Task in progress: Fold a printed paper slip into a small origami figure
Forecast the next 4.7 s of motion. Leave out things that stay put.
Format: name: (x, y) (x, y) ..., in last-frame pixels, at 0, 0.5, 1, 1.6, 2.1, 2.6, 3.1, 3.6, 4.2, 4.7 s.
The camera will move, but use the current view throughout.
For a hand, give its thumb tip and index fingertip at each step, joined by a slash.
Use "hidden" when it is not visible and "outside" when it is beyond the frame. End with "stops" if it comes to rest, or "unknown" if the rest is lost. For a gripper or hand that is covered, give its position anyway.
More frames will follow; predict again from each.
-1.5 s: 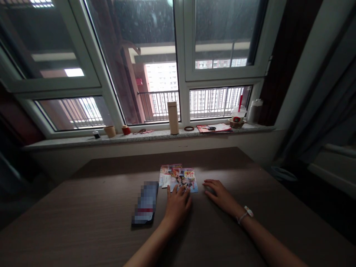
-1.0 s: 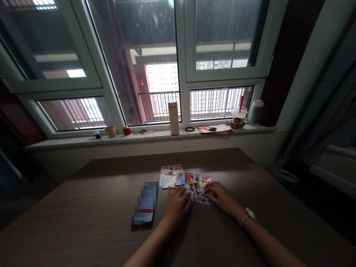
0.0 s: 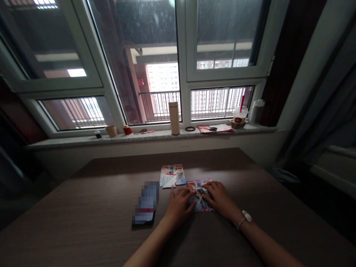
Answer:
left hand: (194, 204)/(197, 194) (197, 204)/(199, 191) (196, 204)/(199, 191) (198, 199)/(200, 189) (199, 200)/(199, 188) (199, 201)/(199, 194) (200, 216)/(198, 199) (197, 206)/(199, 200) (192, 200)/(191, 180) (194, 201)/(197, 196)
right hand: (204, 196)/(202, 187) (202, 198)/(197, 187) (207, 197)/(205, 183) (204, 197)/(199, 186) (204, 198)/(208, 183) (207, 200)/(204, 191) (211, 215)/(207, 196) (213, 212)/(208, 199) (213, 193)/(209, 184) (210, 196)/(206, 192)

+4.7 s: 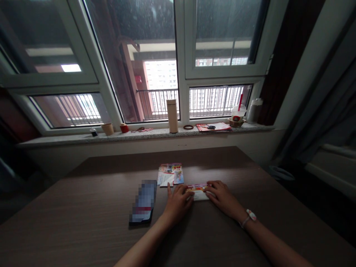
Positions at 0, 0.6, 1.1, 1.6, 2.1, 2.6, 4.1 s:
right hand: (207, 194)/(203, 190) (207, 193)/(202, 188) (206, 193)/(201, 187) (206, 196)/(201, 189) (206, 196)/(200, 189) (206, 195)/(201, 189) (201, 199)/(202, 191)

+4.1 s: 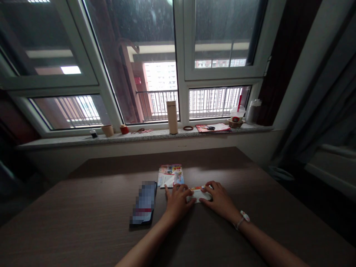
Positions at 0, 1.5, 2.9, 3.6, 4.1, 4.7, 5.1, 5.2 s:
left hand: (194, 200)/(193, 194) (194, 202)/(192, 196) (200, 206)/(201, 195) (199, 203)/(200, 192) stops
right hand: (202, 199)/(203, 192) (217, 195)/(210, 193) (208, 191)/(202, 187) (206, 195)/(203, 192) (208, 207)/(203, 191) (209, 197)/(206, 192) (207, 196)/(206, 196) (206, 193)/(205, 193)

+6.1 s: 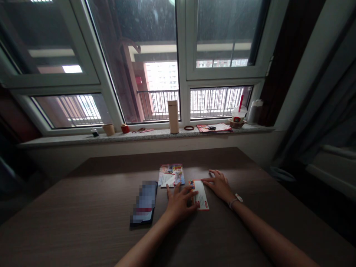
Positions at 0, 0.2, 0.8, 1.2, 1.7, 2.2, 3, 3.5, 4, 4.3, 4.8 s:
right hand: (205, 181)/(203, 179) (206, 182)/(203, 179) (204, 188)/(203, 182) (206, 197)/(203, 185) (210, 212)/(204, 190) (210, 204)/(207, 199) (207, 189)/(205, 184) (205, 184)/(203, 179) (204, 188)/(202, 182) (205, 194)/(203, 183) (209, 207)/(205, 186)

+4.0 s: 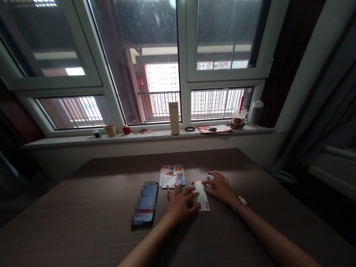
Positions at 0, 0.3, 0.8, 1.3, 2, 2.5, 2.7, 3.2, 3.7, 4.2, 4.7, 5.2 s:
right hand: (204, 189)/(203, 183) (206, 195)/(203, 184) (210, 209)/(206, 187) (211, 212)/(206, 189) (209, 197)/(206, 190) (206, 186)/(204, 181) (207, 187)/(203, 179) (206, 196)/(204, 190) (210, 212)/(205, 189) (208, 198)/(205, 193) (207, 192)/(204, 184) (206, 187)/(202, 179)

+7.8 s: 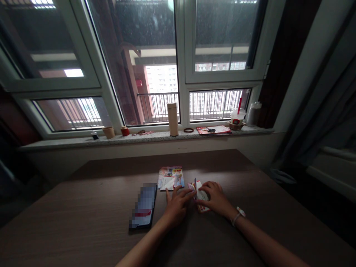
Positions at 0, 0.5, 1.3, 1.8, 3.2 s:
left hand: (185, 203)/(196, 193) (190, 204)/(196, 192) (195, 205)/(192, 196) stops
right hand: (197, 200)/(199, 192) (201, 197)/(203, 198) (216, 191)/(217, 192) (218, 194)/(206, 191) (212, 211)/(206, 194)

